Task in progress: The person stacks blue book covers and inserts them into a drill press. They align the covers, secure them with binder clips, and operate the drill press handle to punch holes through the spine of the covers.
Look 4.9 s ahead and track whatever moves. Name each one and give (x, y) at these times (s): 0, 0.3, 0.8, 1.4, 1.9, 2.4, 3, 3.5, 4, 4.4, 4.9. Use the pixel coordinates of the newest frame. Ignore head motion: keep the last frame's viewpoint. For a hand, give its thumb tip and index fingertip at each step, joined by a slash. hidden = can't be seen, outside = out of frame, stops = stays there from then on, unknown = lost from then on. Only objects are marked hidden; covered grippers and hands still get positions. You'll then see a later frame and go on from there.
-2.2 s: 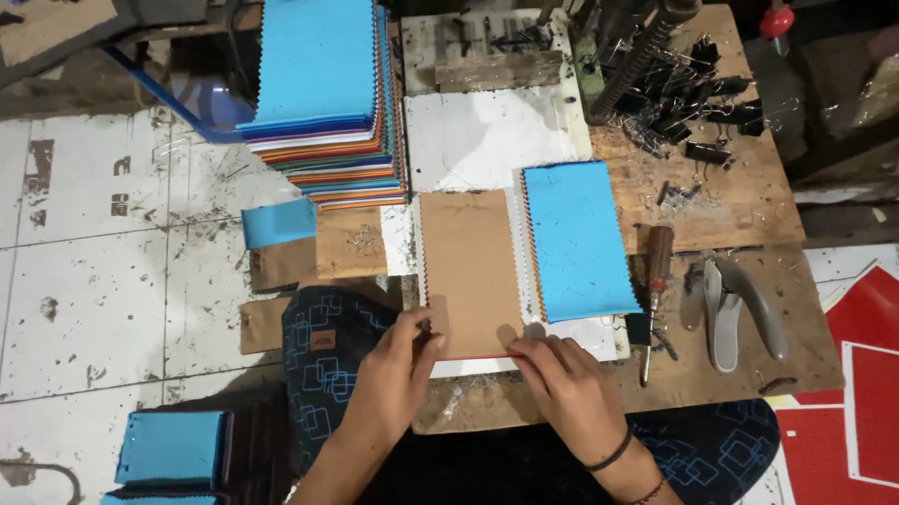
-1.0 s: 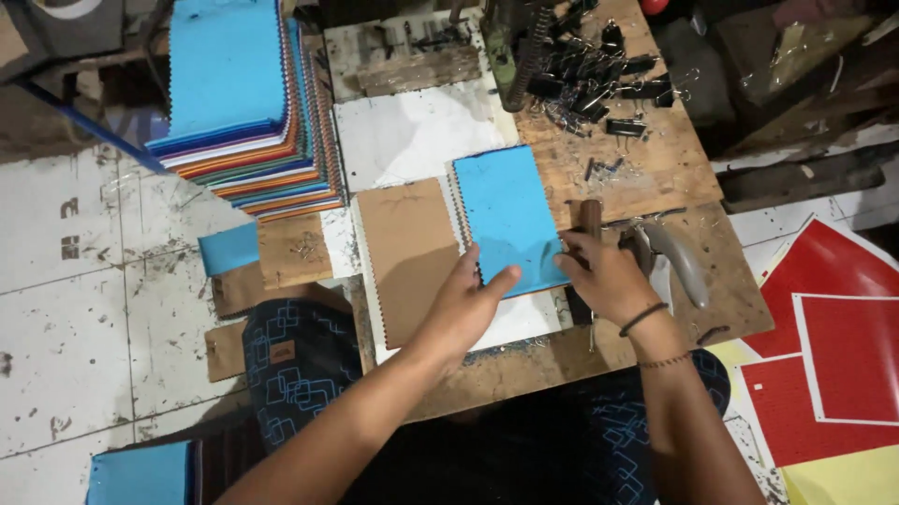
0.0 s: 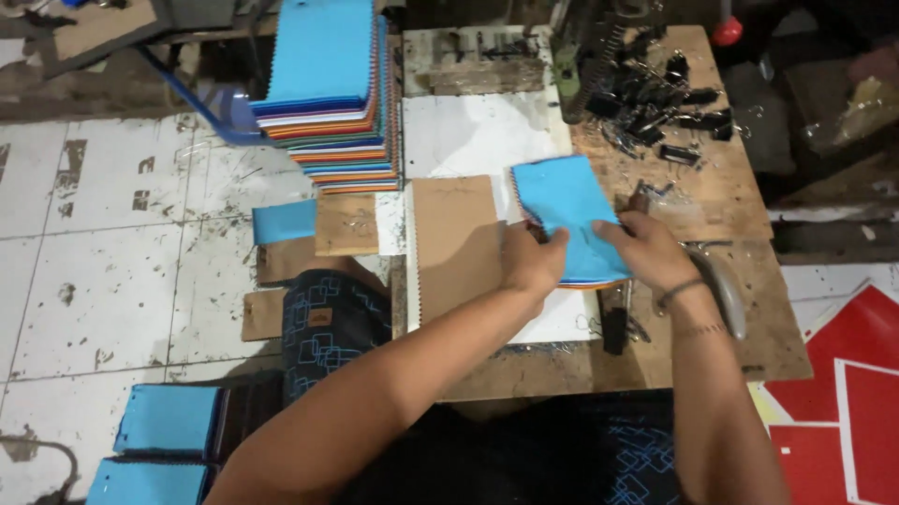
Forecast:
blue-topped stack of fabric covers: (570, 220) (539, 232) (461, 246) (459, 251) stops
left hand: (565, 228)/(539, 231) (518, 246)/(503, 219) (423, 268)/(398, 246) (423, 280)/(401, 254) (428, 279)/(400, 254) (418, 304)/(398, 272) (424, 342)/(422, 310) (436, 351)/(419, 311) (425, 231)/(392, 200) (444, 270)/(415, 218) (497, 354)/(467, 279)
right hand: (599, 225)/(605, 230) (561, 243)/(574, 239) (500, 262)/(512, 259) (496, 263)/(507, 262) (500, 277)/(509, 262) (507, 298)/(515, 274) (499, 325)/(505, 301) (490, 328)/(494, 308) (493, 202)/(505, 191) (494, 202)/(503, 176) (447, 177)/(445, 181)

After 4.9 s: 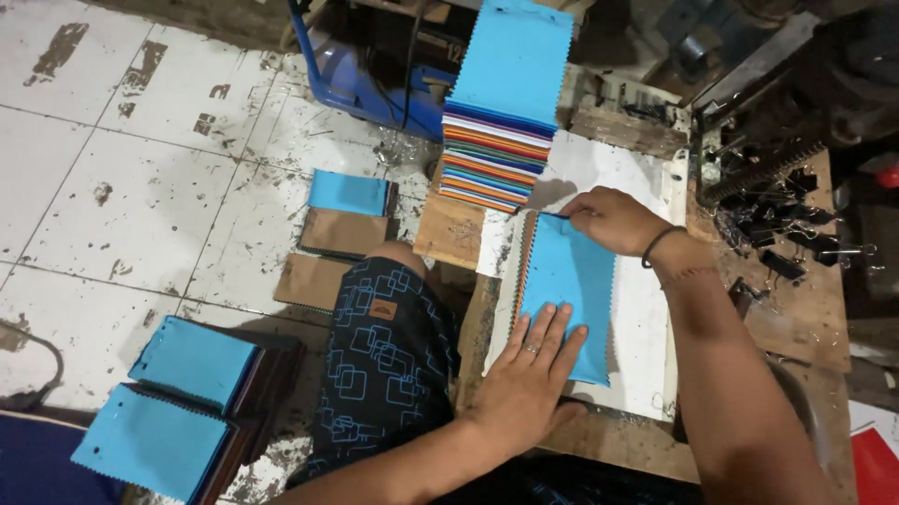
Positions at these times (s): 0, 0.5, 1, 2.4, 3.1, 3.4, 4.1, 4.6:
blue-topped stack of fabric covers: (567, 295) (572, 294) (569, 294) (595, 295) (597, 299) (603, 295) (591, 293) (591, 290)
left hand: (586, 406)/(584, 326) (580, 390)/(583, 329) (584, 386)/(578, 326) (575, 352)/(543, 294) (577, 328)/(533, 279) (592, 333)/(554, 283) (531, 384)/(540, 361) (533, 380)/(551, 355)
right hand: (575, 215)/(564, 216) (565, 233)/(553, 216) (561, 224)/(554, 216) (653, 343)/(646, 300) (679, 350)/(647, 310) (682, 334)/(656, 301) (587, 369)/(584, 344) (581, 367)/(584, 344)

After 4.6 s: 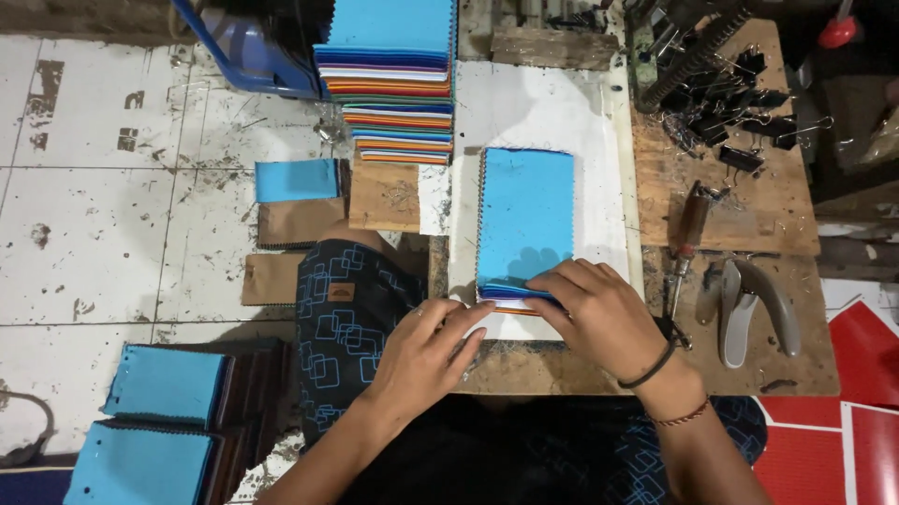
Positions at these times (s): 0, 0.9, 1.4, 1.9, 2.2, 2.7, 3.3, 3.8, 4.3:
black binder clip: (664, 330) (664, 330) (664, 330) (664, 330) (664, 330) (664, 330) (664, 330) (606, 354) (511, 338)
left hand: (480, 332)/(491, 303) (486, 333)/(493, 299) (467, 327)/(469, 304) (477, 320)/(476, 311) (473, 288)/(486, 319) (466, 287)/(477, 309) (494, 291)/(478, 321) (499, 319)/(462, 288) (501, 349)/(476, 297)
right hand: (530, 309)/(530, 284) (531, 235)/(539, 214) (508, 310)/(508, 284) (515, 298)/(514, 274) (515, 301)/(512, 281) (514, 293)/(519, 276) (539, 312)/(546, 289) (633, 351)/(622, 355) (553, 333)/(514, 357)

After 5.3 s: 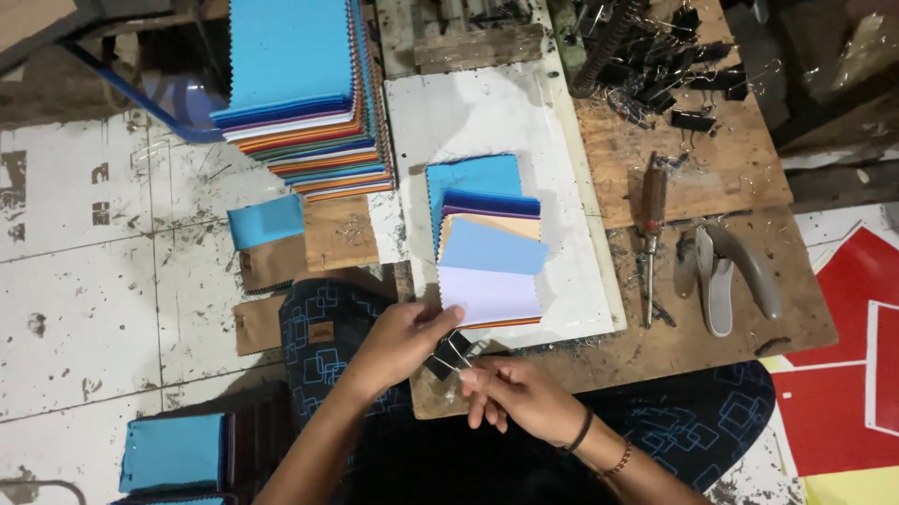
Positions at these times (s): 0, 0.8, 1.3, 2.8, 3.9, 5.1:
blue-topped stack of fabric covers: (486, 241) (487, 240) (484, 238) (482, 242) (480, 247) (499, 262)
black binder clip: (448, 355) (460, 343) (491, 317) (493, 336) (492, 346) (444, 337)
left hand: (462, 311)/(435, 343) (465, 309)/(450, 336) (465, 309)/(448, 306) (445, 306)/(430, 261) (471, 312)/(424, 262) (440, 305)/(433, 314)
right hand: (464, 372)/(464, 399) (474, 360)/(477, 394) (499, 340)/(485, 369) (558, 271)/(541, 248) (528, 306)/(538, 258) (549, 198)/(544, 190)

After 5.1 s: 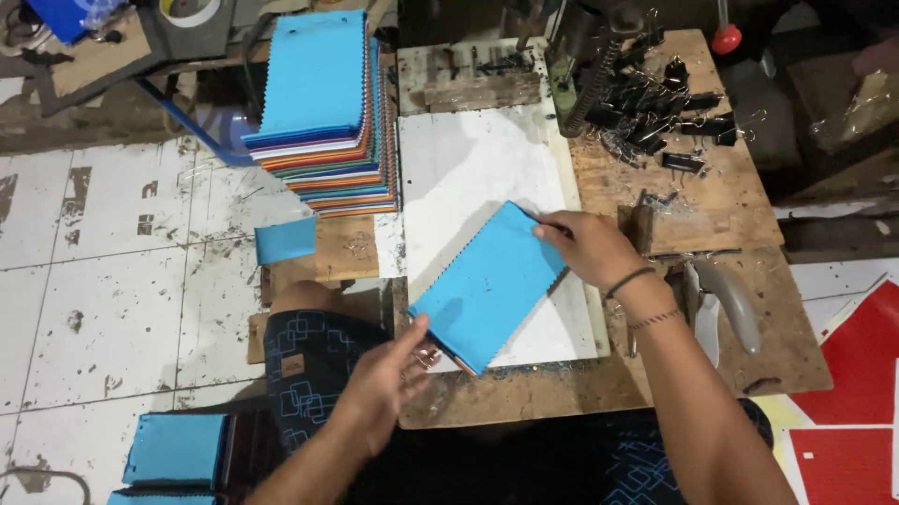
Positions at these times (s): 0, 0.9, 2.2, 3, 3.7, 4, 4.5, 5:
blue-topped stack of fabric covers: (490, 286) (508, 272) (501, 147) (517, 122) (530, 127) (519, 123) (507, 127) (503, 127)
black binder clip: (428, 351) (426, 292) hidden hidden hidden hidden hidden (425, 125)
left hand: (424, 318)/(422, 330) (446, 255)/(404, 241) (451, 133)/(424, 114) (490, 110)/(473, 74) (545, 114)/(540, 79) (479, 194)/(449, 151) (457, 182)/(457, 150) (467, 178)/(464, 149)
right hand: (538, 229)/(536, 222) (583, 243)/(586, 238) (579, 128)/(576, 125) (587, 124)/(588, 107) (587, 150)/(590, 134) (586, 169)/(596, 141) (571, 169)/(581, 150) (571, 165)/(581, 145)

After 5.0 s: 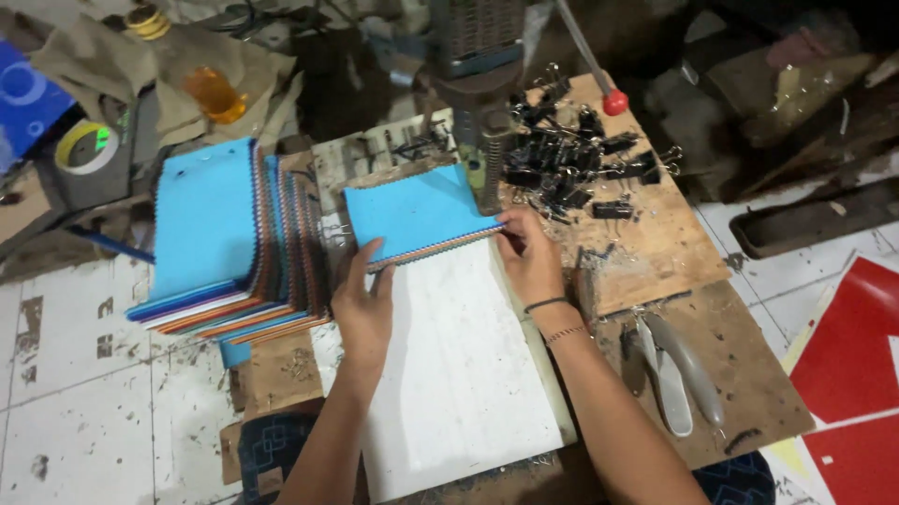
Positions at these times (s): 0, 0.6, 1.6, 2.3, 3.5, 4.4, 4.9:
drill press handle with red knob: (614, 102) (614, 102) (614, 102) (614, 102) (587, 74) (588, 53) (596, 9)
left hand: (394, 271)/(382, 246) (377, 265)/(368, 247) (443, 233)/(435, 201) (456, 205)/(455, 175) (460, 204)/(456, 170) stops
right hand: (498, 236)/(501, 217) (491, 237)/(496, 216) (490, 237)/(497, 217) (490, 236)/(496, 217) outside (615, 45)/(636, 1) outside

